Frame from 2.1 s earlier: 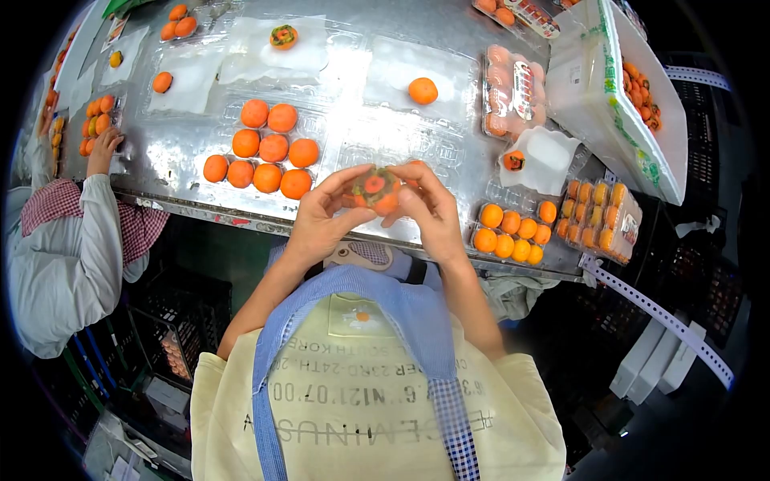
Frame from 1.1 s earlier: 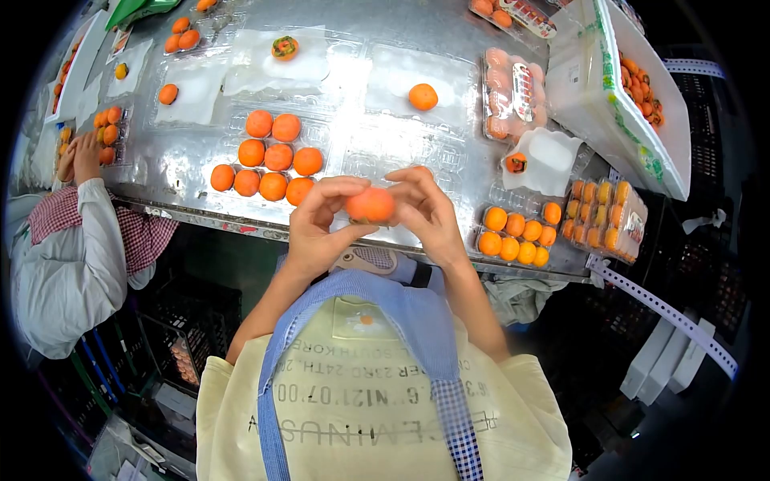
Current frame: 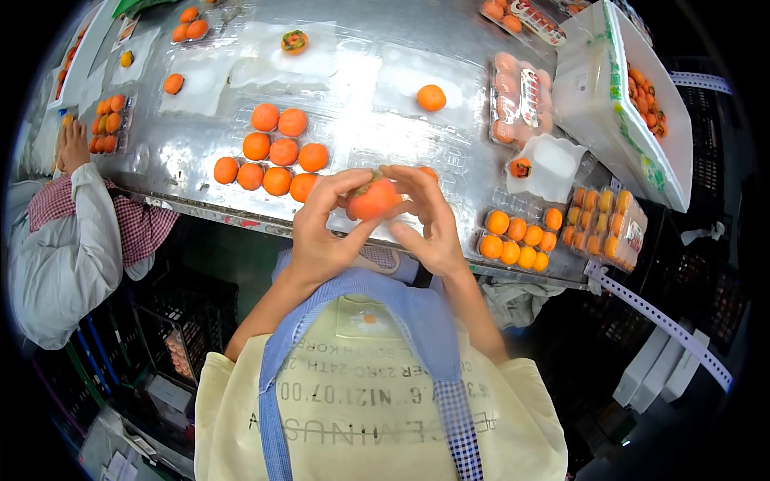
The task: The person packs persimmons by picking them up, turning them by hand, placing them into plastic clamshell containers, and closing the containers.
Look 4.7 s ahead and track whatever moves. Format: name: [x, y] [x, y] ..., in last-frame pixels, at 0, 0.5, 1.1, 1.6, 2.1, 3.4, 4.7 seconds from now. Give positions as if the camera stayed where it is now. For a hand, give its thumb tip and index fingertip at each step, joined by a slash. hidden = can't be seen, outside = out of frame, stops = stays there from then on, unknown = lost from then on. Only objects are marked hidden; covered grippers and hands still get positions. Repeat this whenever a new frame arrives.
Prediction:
red-orange persimmon with green calyx: [373, 198] [381, 203] [377, 202] [392, 201] hidden hidden hidden
left hand: [375, 219]/[369, 177] [375, 222]/[380, 184] [384, 221]/[379, 182] [386, 226]/[382, 182] [350, 187]/[340, 162] [387, 233]/[393, 183] [351, 186]/[396, 199]
right hand: [386, 228]/[396, 167] [375, 220]/[381, 179] [393, 205]/[377, 183] [409, 207]/[393, 179] [637, 119]/[628, 103] [411, 211]/[409, 181] [421, 215]/[401, 176]

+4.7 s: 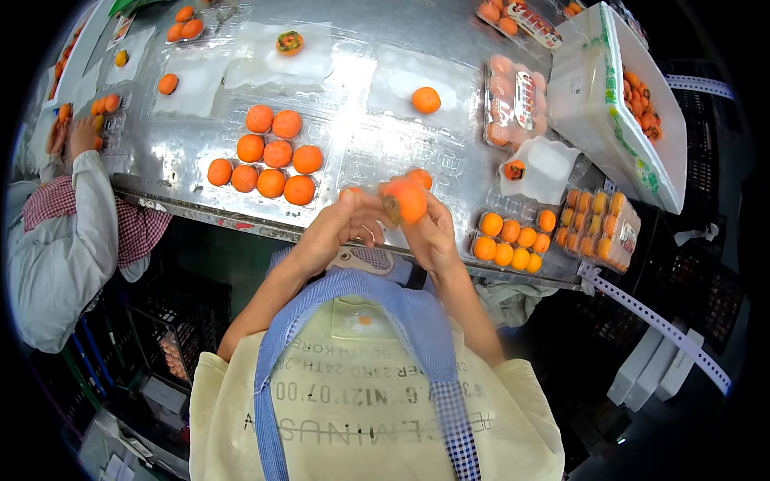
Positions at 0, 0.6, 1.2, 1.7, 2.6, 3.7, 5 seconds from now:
orange persimmon: [404, 201] [364, 223] [342, 222] [365, 208] [331, 206] [366, 219] [311, 199]
small red-orange persimmon: [419, 179] [419, 179] [419, 179] [419, 179] [417, 181] [421, 206] hidden
left hand: [345, 189]/[390, 202] [345, 184]/[379, 213] [340, 182]/[353, 208] [340, 176]/[377, 187] [322, 178]/[345, 185] [389, 220]/[393, 199] [319, 180]/[321, 171]
right hand: [415, 219]/[395, 179] [368, 247]/[375, 194] [396, 212]/[392, 195] [387, 216]/[390, 192] [418, 195]/[425, 171] [416, 221]/[430, 189] [369, 217]/[366, 190]

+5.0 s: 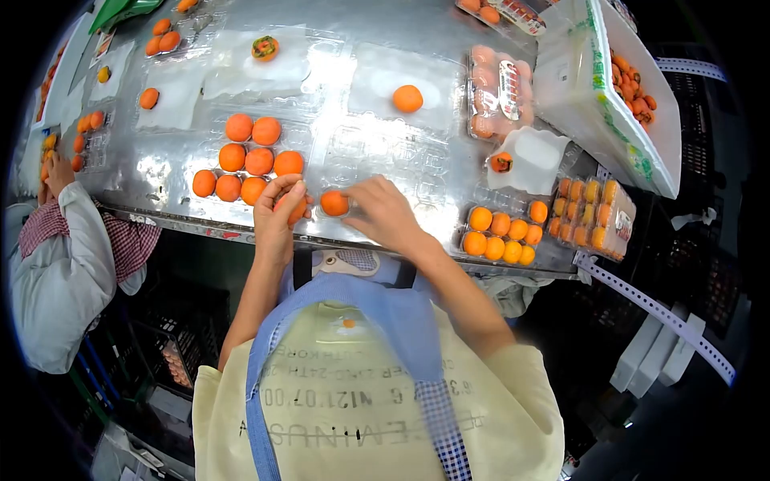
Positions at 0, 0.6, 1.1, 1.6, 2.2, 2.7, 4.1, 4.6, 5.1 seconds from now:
orange persimmon: [291, 207] [298, 206] [328, 215] [328, 214] [326, 213] [325, 213] [359, 155] [350, 165] [354, 160]
orange persimmon with green calyx: [334, 203] [349, 196] [401, 181] [388, 194] [407, 177] [414, 191] hidden hidden hidden
large light-orange persimmon: [407, 99] [407, 99] [407, 99] [407, 99] [407, 99] [407, 99] [409, 112] [479, 140] [518, 219]
left hand: [298, 187]/[300, 178] [314, 188]/[314, 180] [353, 215]/[352, 204] [352, 213]/[350, 207] [349, 210]/[348, 208] [348, 210]/[348, 208] [377, 158]/[377, 119] [376, 156]/[374, 123] [379, 158]/[374, 125]
right hand: [351, 220]/[347, 193] [347, 214]/[351, 184] [421, 184]/[393, 164] [381, 216]/[393, 172] [432, 174]/[393, 170] [432, 176]/[397, 198] [398, 121]/[414, 101] [499, 142]/[465, 121] [493, 231]/[524, 203]

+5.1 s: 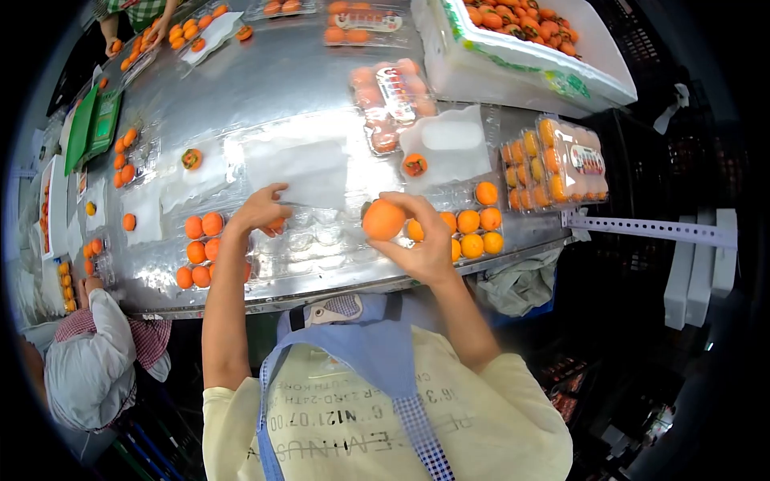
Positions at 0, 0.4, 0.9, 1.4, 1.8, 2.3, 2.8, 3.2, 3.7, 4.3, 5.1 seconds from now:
orange persimmon: [273, 224] [269, 221] [269, 219] [269, 219] [269, 217] [278, 221] [282, 225] [283, 227] [283, 229] [339, 260] [348, 273]
large light-orange persimmon: [383, 219] [433, 227] [457, 221] [445, 216] [428, 219] [383, 224] [379, 248] [379, 261] stops
left hand: [288, 214]/[284, 187] [288, 215]/[285, 191] [290, 212]/[285, 191] [288, 207]/[285, 189] [287, 203]/[284, 188] [291, 212]/[285, 190] [289, 210]/[278, 190] [290, 210]/[277, 192] [290, 209]/[281, 194] [313, 253]/[339, 235] [355, 276]/[339, 262]
right hand: [375, 240]/[388, 200] [425, 254]/[442, 212] [455, 236]/[479, 201] [443, 230]/[461, 194] [421, 235]/[435, 201] [383, 245]/[389, 205] [385, 262]/[378, 231] [388, 273]/[375, 248] [339, 218]/[327, 198] [333, 206]/[323, 186] [332, 206]/[323, 186]

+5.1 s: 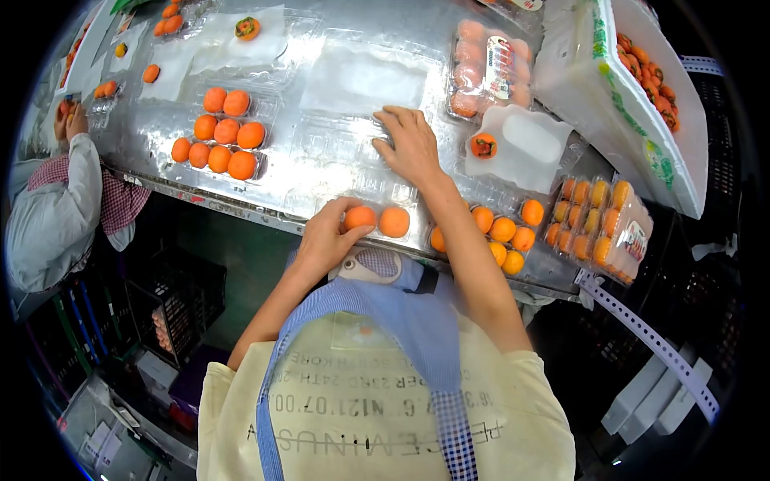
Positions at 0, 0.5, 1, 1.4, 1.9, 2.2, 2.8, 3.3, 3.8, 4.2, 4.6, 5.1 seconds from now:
small dark-orange persimmon with brown calyx: [484, 146] [484, 146] [484, 146] [484, 146] [484, 146] [484, 146] [484, 146] [484, 146] [484, 145] [505, 154] [503, 166] [500, 195]
clear plastic clamshell with white liner: [356, 132] [356, 132] [356, 132] [356, 132] [356, 132] [356, 132] [359, 131] [363, 126] [367, 129] [371, 154] [366, 168] [371, 176]
clear clamshell of nine yellow-orange persimmons: [503, 192] [503, 192] [503, 192] [503, 192] [503, 192] [503, 192] [503, 192] [503, 192] [503, 192] [503, 192] [496, 209] [493, 213]
left hand: [368, 228]/[358, 204] [364, 224]/[356, 203] [360, 232]/[366, 197] [359, 235]/[359, 201] [353, 215]/[342, 174] [311, 116]/[281, 95] [328, 91]/[317, 96] [336, 89]/[321, 94] [340, 95]/[322, 92] [345, 91]/[329, 58] [311, 123]/[333, 103] [365, 172]/[388, 116]
right hand: [379, 141]/[380, 116] [379, 142]/[380, 117] [379, 142]/[381, 117] [379, 142]/[381, 117] [379, 143]/[382, 115] [384, 136]/[387, 112] [410, 167]/[410, 150] [499, 201]/[510, 189] [476, 153]/[497, 138] [494, 154]/[512, 142] [491, 167]/[510, 154] [507, 198]/[502, 183]

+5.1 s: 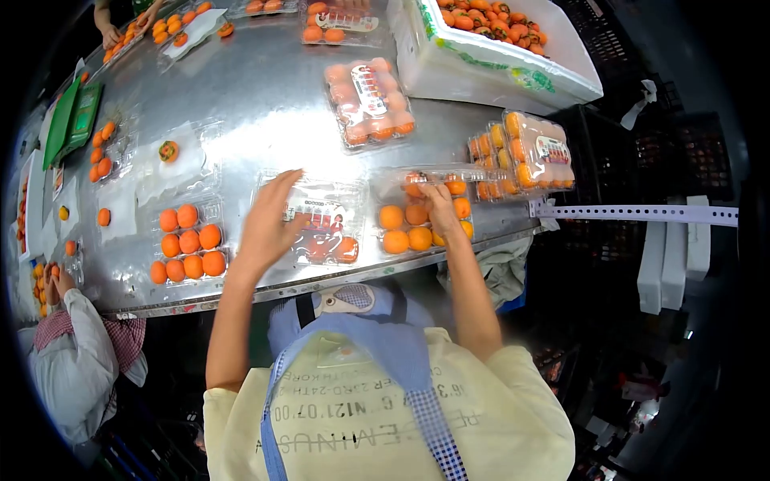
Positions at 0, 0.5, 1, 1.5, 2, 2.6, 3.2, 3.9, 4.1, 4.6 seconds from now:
small dark-orange persimmon with brown calyx: [416, 185] [457, 204] [489, 228] [478, 241] [480, 244] [552, 240] [581, 206] [592, 161] [555, 100] [528, 88]
clear plastic clamshell with white liner: [310, 221] [329, 212] stops
clear clamshell of nine yellow-orange persimmons: [421, 202] [424, 190] [428, 180] [420, 181] [428, 169] [498, 150] [555, 122] [536, 119] stops
left hand: [303, 219]/[299, 172] [386, 143]/[386, 136] [386, 137]/[382, 149] [382, 136]/[374, 154] [386, 125]/[381, 136] [461, 59]/[442, 62] [547, 60]/[527, 54] [523, 67]/[507, 83] [531, 75]/[517, 84] [521, 75]/[514, 80]
right hand: [420, 184]/[412, 176] [477, 189]/[446, 192] [497, 211]/[484, 211] [474, 235]/[472, 235] [477, 231]/[473, 234] [557, 221]/[549, 223] [593, 187]/[589, 189] [592, 159]/[605, 146] [560, 107]/[567, 89] [535, 99]/[537, 78]

